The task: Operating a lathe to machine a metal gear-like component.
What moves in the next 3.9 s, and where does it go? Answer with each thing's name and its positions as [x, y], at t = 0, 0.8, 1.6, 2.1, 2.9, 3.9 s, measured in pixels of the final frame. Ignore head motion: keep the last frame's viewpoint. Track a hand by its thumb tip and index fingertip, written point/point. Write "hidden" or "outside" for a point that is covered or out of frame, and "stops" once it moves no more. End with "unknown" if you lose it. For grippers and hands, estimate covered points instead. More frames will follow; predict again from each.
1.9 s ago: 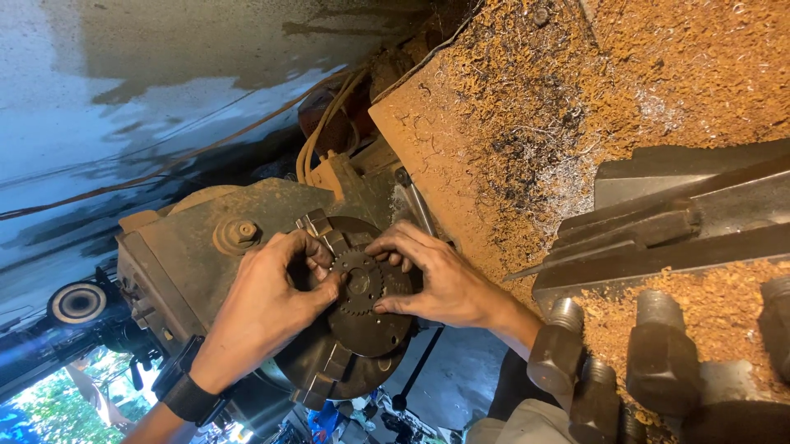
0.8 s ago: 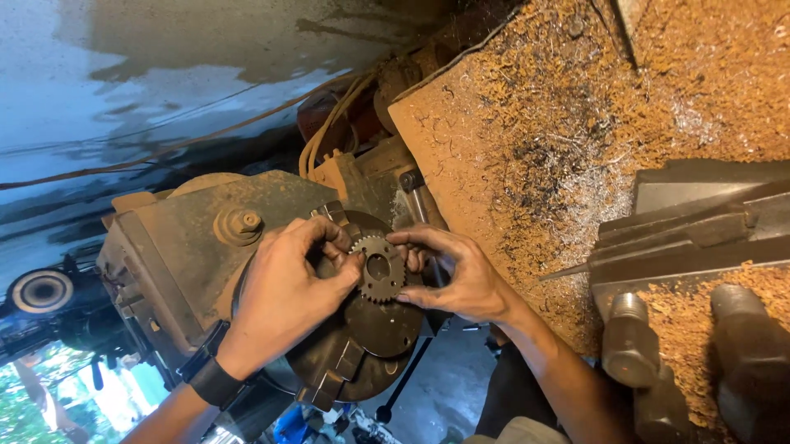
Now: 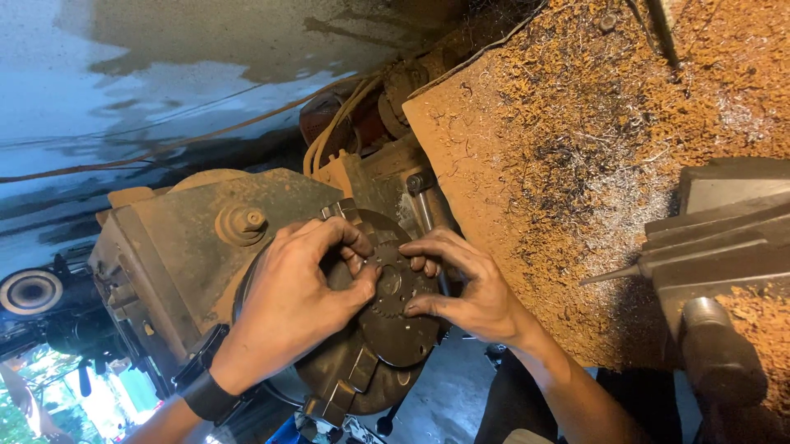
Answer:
left hand: [372, 275]/[361, 257] [375, 284]/[359, 255] [372, 286]/[358, 257] [372, 289]/[357, 251] [359, 283]/[358, 261] [372, 310]/[376, 245]
right hand: [407, 317]/[402, 252] [412, 304]/[402, 253] [411, 296]/[398, 254] [409, 297]/[397, 252] [406, 325]/[396, 252] [406, 325]/[396, 251]

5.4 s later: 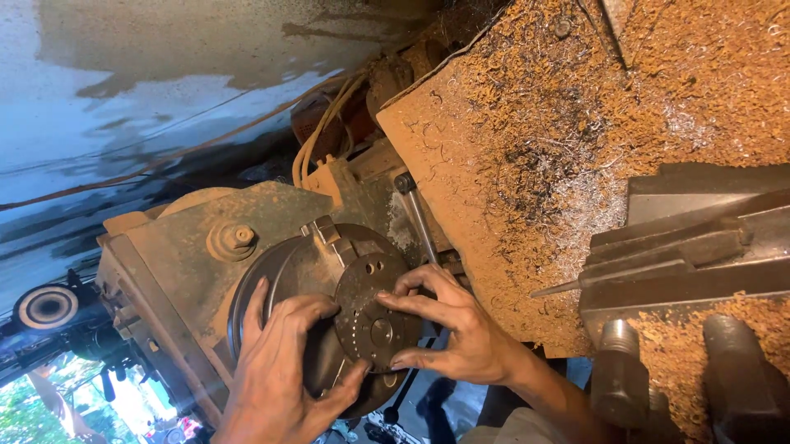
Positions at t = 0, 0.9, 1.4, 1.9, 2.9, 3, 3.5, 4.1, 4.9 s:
left hand: [362, 370]/[327, 306] [367, 369]/[349, 300] [364, 365]/[345, 297] [365, 366]/[343, 302] [374, 370]/[354, 304] stops
right hand: [396, 373]/[381, 297] [385, 366]/[386, 290] [384, 364]/[388, 299] [383, 365]/[387, 299] [403, 352]/[395, 287] [405, 349]/[396, 289] [401, 348]/[392, 303] stops

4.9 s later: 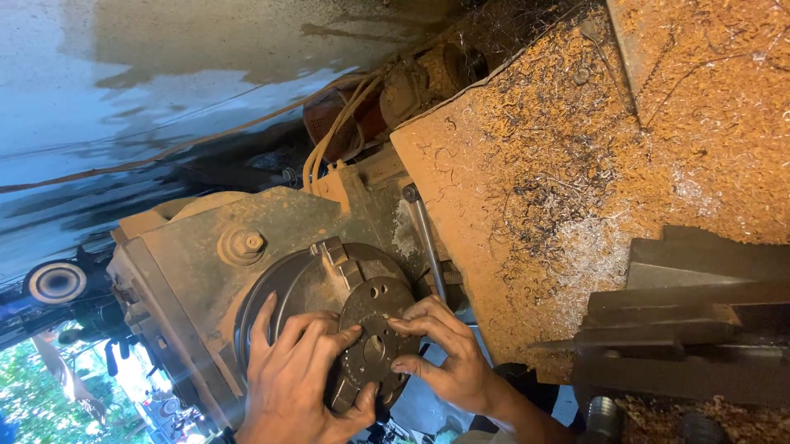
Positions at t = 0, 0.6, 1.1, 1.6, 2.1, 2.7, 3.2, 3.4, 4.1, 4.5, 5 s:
small toothed metal gear: [374, 350] [375, 349] [374, 348] [378, 351] [380, 350] hidden hidden hidden hidden [370, 370] [365, 374]
small steel bolt: hidden hidden hidden hidden hidden hidden hidden hidden [353, 425] [410, 317] [387, 332]
left hand: [369, 392]/[352, 328] [371, 388]/[356, 328] [371, 389]/[354, 329] [376, 390]/[356, 326] [377, 404]/[349, 331] [270, 379]/[245, 342] [301, 283]/[294, 271] [316, 266]/[314, 258] [411, 373]/[387, 307] [381, 396]/[352, 338] [381, 396]/[352, 339]
right hand: [393, 371]/[393, 327] [393, 380]/[389, 320] [392, 381]/[388, 319] [393, 386]/[386, 319] [408, 363]/[399, 308] outside [191, 396]/[190, 382] [185, 398]/[180, 389] [365, 438]/[365, 443] [422, 323]/[428, 313] [400, 337]/[403, 332]

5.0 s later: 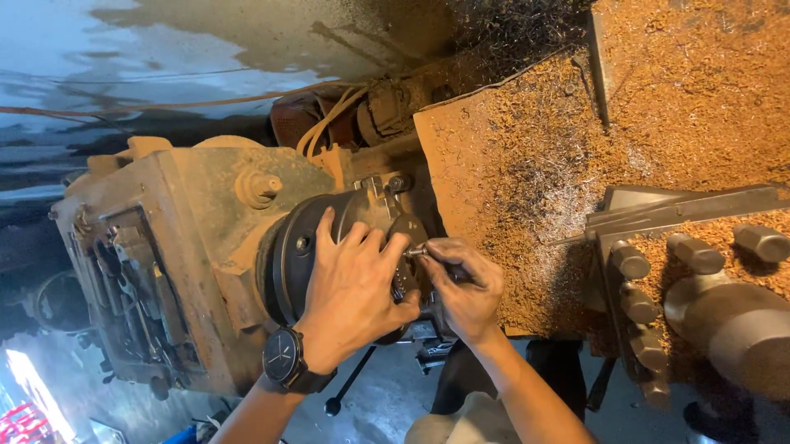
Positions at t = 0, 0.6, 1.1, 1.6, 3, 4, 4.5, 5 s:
right hand: [425, 257]/[431, 250] [429, 256]/[432, 242] [421, 245]/[431, 247] [434, 260]/[434, 237] [423, 256]/[430, 245] [423, 251]/[436, 250] [423, 241]/[432, 249] [423, 248]/[425, 245]

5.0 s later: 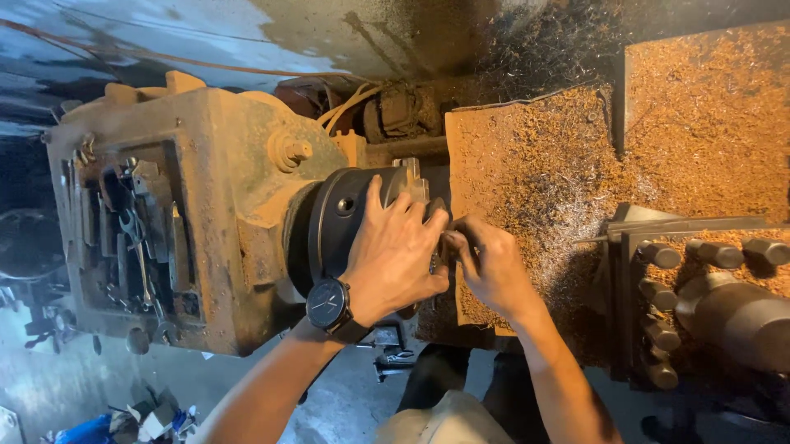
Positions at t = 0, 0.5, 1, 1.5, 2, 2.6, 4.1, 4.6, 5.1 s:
small toothed metal gear: [437, 257] hidden hidden hidden [447, 242] [447, 242] hidden hidden hidden
left hand: [442, 277]/[436, 217] [441, 278]/[434, 218] [439, 275]/[435, 216] [441, 275]/[431, 221] [445, 397]/[442, 381] [444, 385]/[442, 379] [438, 275]/[437, 220] stops
right hand: [453, 233]/[453, 232] [451, 233]/[451, 233] [456, 238]/[457, 226] [456, 230]/[457, 236] [467, 224]/[475, 240] [461, 223]/[476, 243] [449, 233]/[447, 226] stops

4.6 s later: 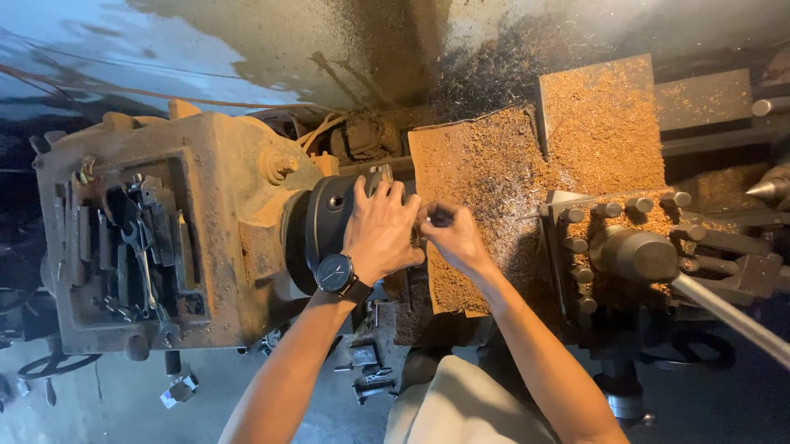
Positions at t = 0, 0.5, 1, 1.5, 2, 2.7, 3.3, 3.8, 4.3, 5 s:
lathe chuck with round fixture plate: [353, 232] [353, 232] [353, 232] [353, 232] [357, 230] [361, 235] [357, 235] [336, 240] stops
left hand: [417, 255]/[411, 208] [415, 256]/[410, 208] [417, 254]/[411, 208] [424, 247]/[413, 209] [415, 223]/[415, 220] [412, 218]/[406, 214] [412, 216]/[415, 208] [343, 283]/[337, 269] [335, 368]/[326, 358] [358, 372]/[357, 360]
right hand: [421, 222]/[419, 221] [423, 223]/[421, 222] [425, 224]/[420, 221] [428, 215]/[427, 225] [426, 217]/[427, 226] [426, 213]/[431, 219] [428, 216]/[429, 213] [434, 196]/[429, 193] [190, 293]/[164, 292] [120, 362]/[79, 352]

